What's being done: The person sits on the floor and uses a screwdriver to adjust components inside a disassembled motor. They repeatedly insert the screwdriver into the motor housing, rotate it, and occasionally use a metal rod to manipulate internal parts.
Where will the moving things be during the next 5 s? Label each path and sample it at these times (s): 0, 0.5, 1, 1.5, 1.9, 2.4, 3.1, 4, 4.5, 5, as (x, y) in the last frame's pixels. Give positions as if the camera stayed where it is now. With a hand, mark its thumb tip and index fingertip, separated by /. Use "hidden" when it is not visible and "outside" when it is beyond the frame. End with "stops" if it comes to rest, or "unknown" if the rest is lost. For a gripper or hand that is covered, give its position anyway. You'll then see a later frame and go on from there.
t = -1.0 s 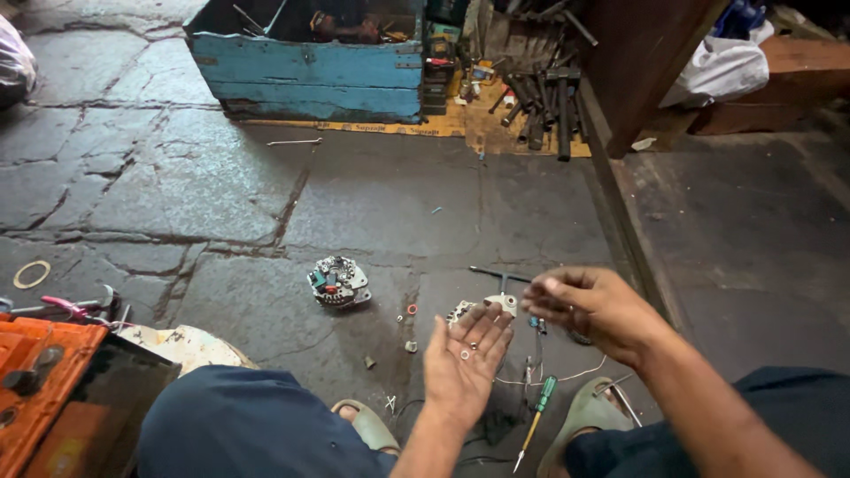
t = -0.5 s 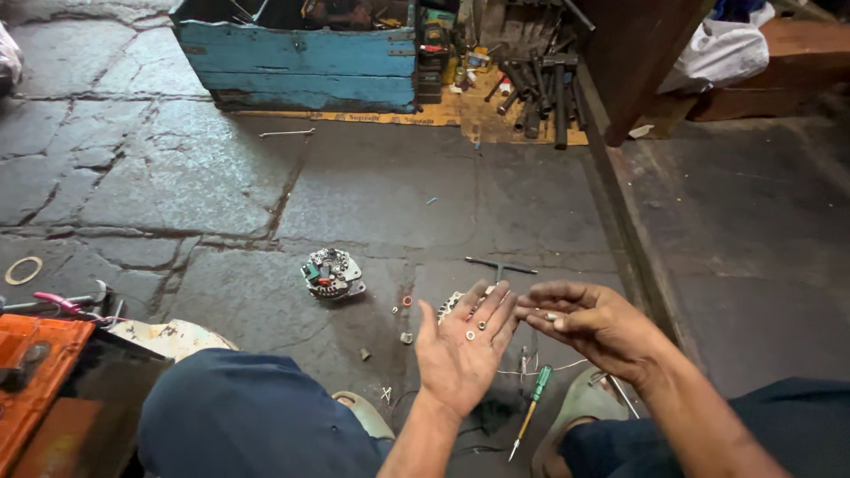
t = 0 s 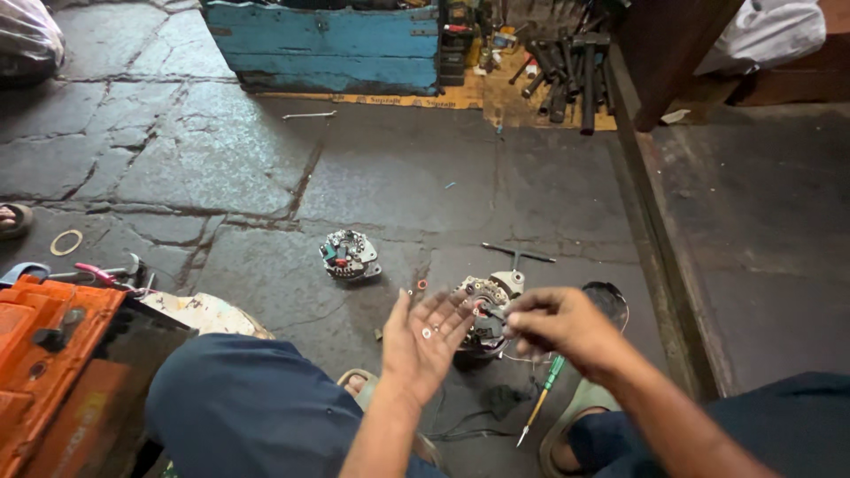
flat silver washer: (426, 333) (407, 325) (402, 328) (429, 327) hidden hidden hidden hidden hidden hidden
small brass nut: (437, 325) (413, 321) (408, 323) hidden hidden hidden hidden hidden hidden hidden
left hand: (402, 292)/(444, 294) (383, 297)/(408, 291) (379, 296)/(407, 290) (398, 292)/(445, 284) (418, 300)/(439, 287) (420, 304)/(417, 288) (420, 305)/(419, 291) (415, 303)/(420, 293) (418, 290)/(451, 281) (427, 294)/(446, 272)
right hand: (516, 315)/(510, 317) (462, 323)/(461, 310) (477, 333)/(448, 309) (447, 345)/(434, 328) (455, 302)/(456, 291) (468, 324)/(467, 313) (464, 325)/(464, 310) (464, 326)/(466, 314) (451, 331)/(442, 314) (460, 323)/(455, 309)

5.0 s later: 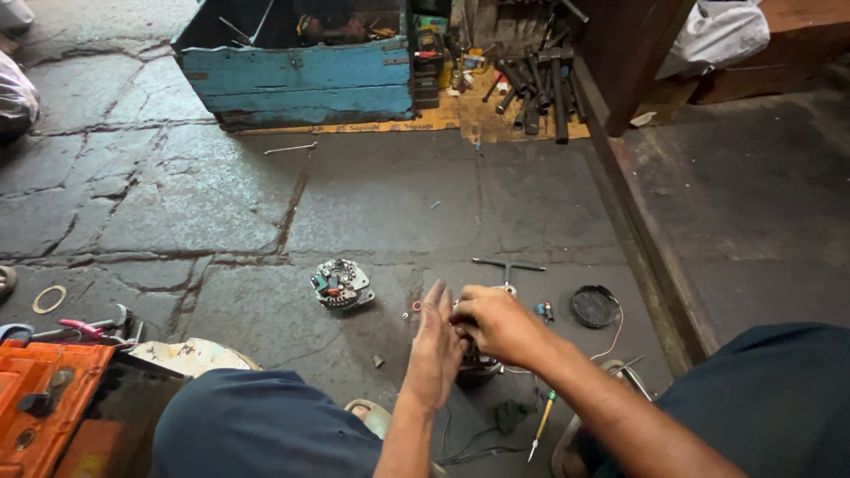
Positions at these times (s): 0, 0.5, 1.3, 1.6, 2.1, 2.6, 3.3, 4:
left hand: (426, 305)/(443, 282) (449, 321)/(446, 310) (460, 346)/(457, 326) (443, 340)/(449, 321) (439, 337)/(443, 323) (443, 335)/(446, 324) (443, 341)/(448, 324) (440, 341)/(447, 323)
right hand: (461, 331)/(455, 317) (477, 325)/(475, 311) (475, 327)/(474, 314) (465, 337)/(460, 323) (471, 339)/(462, 329) (464, 340)/(465, 326) (466, 355)/(466, 328) (475, 370)/(463, 325)

